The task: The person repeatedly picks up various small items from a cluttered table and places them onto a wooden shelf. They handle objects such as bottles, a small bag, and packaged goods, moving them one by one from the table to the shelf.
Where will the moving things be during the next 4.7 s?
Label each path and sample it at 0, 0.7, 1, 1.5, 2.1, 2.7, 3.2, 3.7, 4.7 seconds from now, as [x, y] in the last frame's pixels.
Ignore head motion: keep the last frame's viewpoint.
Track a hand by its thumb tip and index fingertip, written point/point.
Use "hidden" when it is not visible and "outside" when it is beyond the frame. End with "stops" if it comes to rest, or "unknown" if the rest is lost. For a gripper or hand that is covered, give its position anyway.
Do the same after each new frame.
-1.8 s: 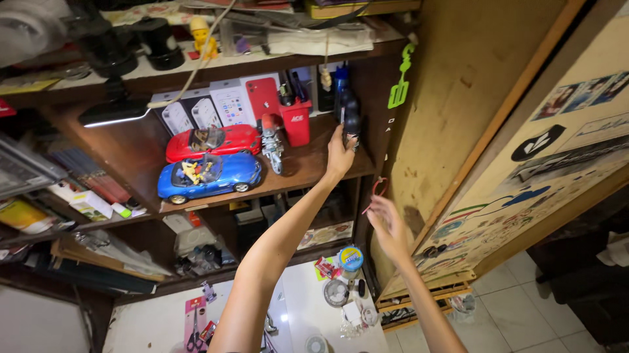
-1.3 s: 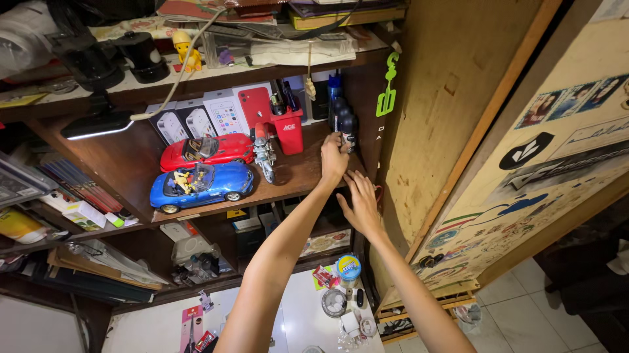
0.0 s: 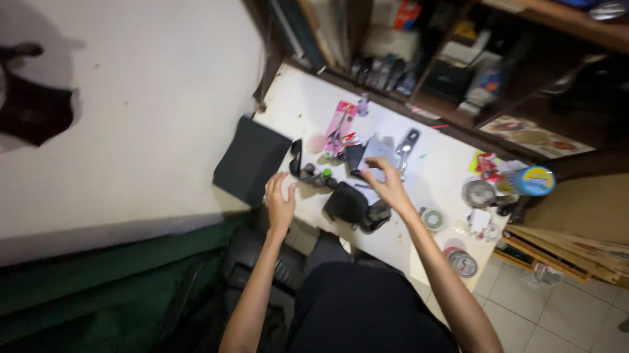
small clear bottle with pale green cap: [328, 157] [328, 157] [328, 157] [323, 154] [324, 148] [420, 165] outside outside outside
left hand: [292, 186]/[286, 174] [281, 190]/[277, 180] [281, 186]/[278, 178] [289, 180]/[286, 169] [283, 177]/[280, 166] [417, 179]/[424, 157] outside outside outside
right hand: [364, 172]/[366, 161] [336, 164]/[335, 150] [338, 158]/[336, 150] [328, 160]/[320, 151] [326, 152]/[327, 142] [438, 159]/[439, 162] outside outside outside

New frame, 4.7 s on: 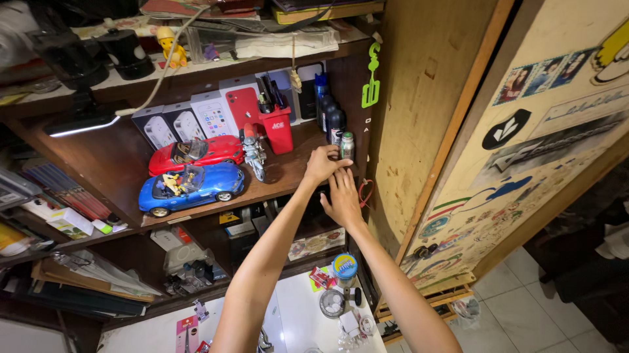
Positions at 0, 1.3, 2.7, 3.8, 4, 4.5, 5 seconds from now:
small clear bottle with pale green cap: [347, 147] [350, 160] stops
grey spray bottle with black cap: hidden hidden outside [300, 205] [322, 162] [337, 144] [341, 142]
left hand: [349, 163]/[339, 154] [286, 333]/[261, 296] outside [308, 218]/[300, 200] [329, 173]/[318, 159] [337, 158]/[331, 144] [338, 156]/[333, 152]
right hand: [322, 195]/[332, 171] [270, 298]/[263, 288] outside [333, 263]/[325, 263] [342, 254]/[334, 254] [345, 238]/[338, 244] [348, 239]/[342, 245]

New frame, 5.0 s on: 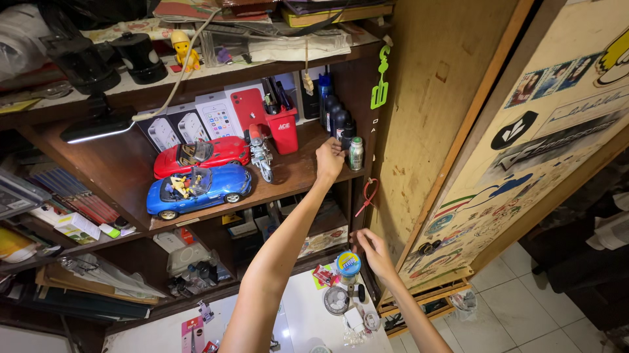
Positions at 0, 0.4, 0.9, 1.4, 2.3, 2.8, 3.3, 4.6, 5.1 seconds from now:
black spray bottle with clear cap: outside outside outside outside outside outside outside [305, 145] [308, 143]
small black bottle: outside outside outside outside outside outside outside [332, 147] [318, 132]
left hand: [344, 152]/[339, 148] [335, 155]/[331, 146] outside/[264, 345] outside outside outside outside [307, 143]/[301, 133] [316, 145]/[301, 133]
right hand: [358, 233]/[352, 239] [363, 241]/[356, 245] [273, 339]/[263, 341] outside outside outside outside [327, 147]/[336, 138] [316, 145]/[328, 132]

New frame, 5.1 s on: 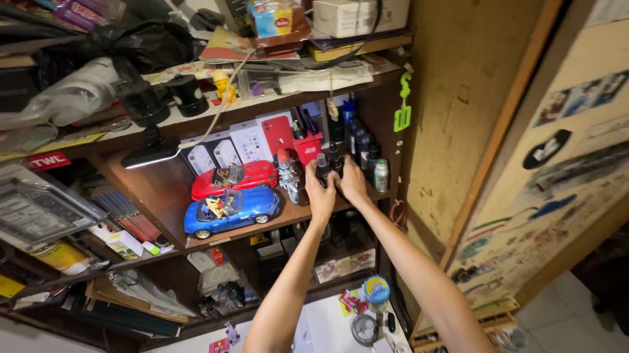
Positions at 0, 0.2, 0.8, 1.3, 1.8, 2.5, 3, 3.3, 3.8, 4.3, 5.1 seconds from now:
small clear bottle with pale green cap: [381, 176] [381, 176] [381, 176] [381, 176] [381, 176] [381, 176] [381, 176] [381, 176] [381, 176] [371, 180] [334, 162]
black spray bottle with clear cap: [322, 171] [323, 169] [322, 166] [323, 167] [341, 161] [340, 142] stops
small black bottle: [336, 159] [335, 153] [331, 149] [331, 146] [328, 152] stops
left hand: [332, 173]/[317, 161] [332, 177]/[316, 159] [332, 175]/[319, 162] [330, 181]/[315, 166] [330, 187]/[331, 177] [333, 185]/[330, 179] [329, 184]/[329, 179] [327, 186]/[321, 174] [336, 265]/[335, 255] [275, 349]/[275, 340] [320, 289]/[319, 278]
right hand: [334, 172]/[346, 159] [332, 163]/[340, 150] [330, 158]/[335, 150] [340, 158]/[342, 151] [335, 167]/[345, 160] [338, 156]/[349, 150] [340, 157]/[348, 150] [341, 177]/[346, 171] [342, 211]/[346, 198] [362, 184]/[369, 169] [332, 176]/[342, 163]

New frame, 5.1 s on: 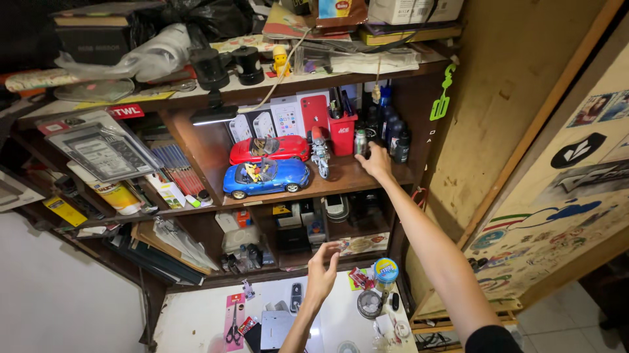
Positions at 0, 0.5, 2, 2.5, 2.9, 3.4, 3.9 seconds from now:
small clear bottle with pale green cap: [361, 143] [341, 150] hidden hidden hidden [350, 148] [350, 148]
green bottle with lime cap: outside outside outside outside [261, 305] [362, 240] [379, 144]
left hand: [337, 255]/[336, 246] [329, 265]/[328, 258] outside outside [251, 334]/[249, 311] [361, 263]/[360, 244] [367, 203]/[356, 170]
right hand: [357, 156]/[368, 145] [340, 164]/[349, 152] outside outside/[236, 348] [273, 298]/[277, 295] [356, 255]/[363, 243] [375, 155]/[383, 146]

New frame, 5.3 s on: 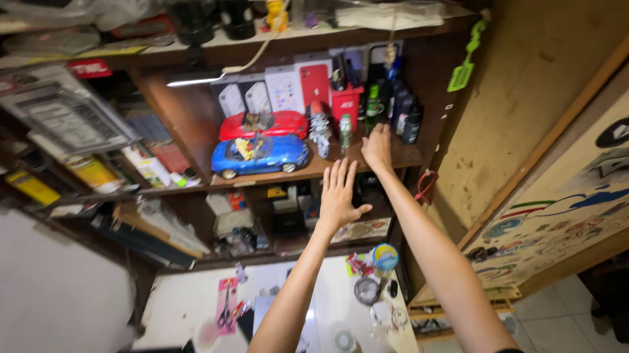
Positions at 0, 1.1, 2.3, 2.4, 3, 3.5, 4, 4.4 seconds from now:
slim tube with white cap: outside outside outside [219, 347] [248, 297] [397, 201] [373, 127] [365, 120]
left hand: [371, 208]/[353, 162] outside outside [202, 349]/[204, 344] [210, 313]/[219, 295] [349, 247]/[348, 222] [379, 219]/[372, 166] [381, 220]/[373, 166]
right hand: [365, 139]/[376, 129] outside outside outside [220, 328]/[227, 310] [374, 217]/[384, 210] [369, 142]/[379, 135] [363, 132]/[372, 126]

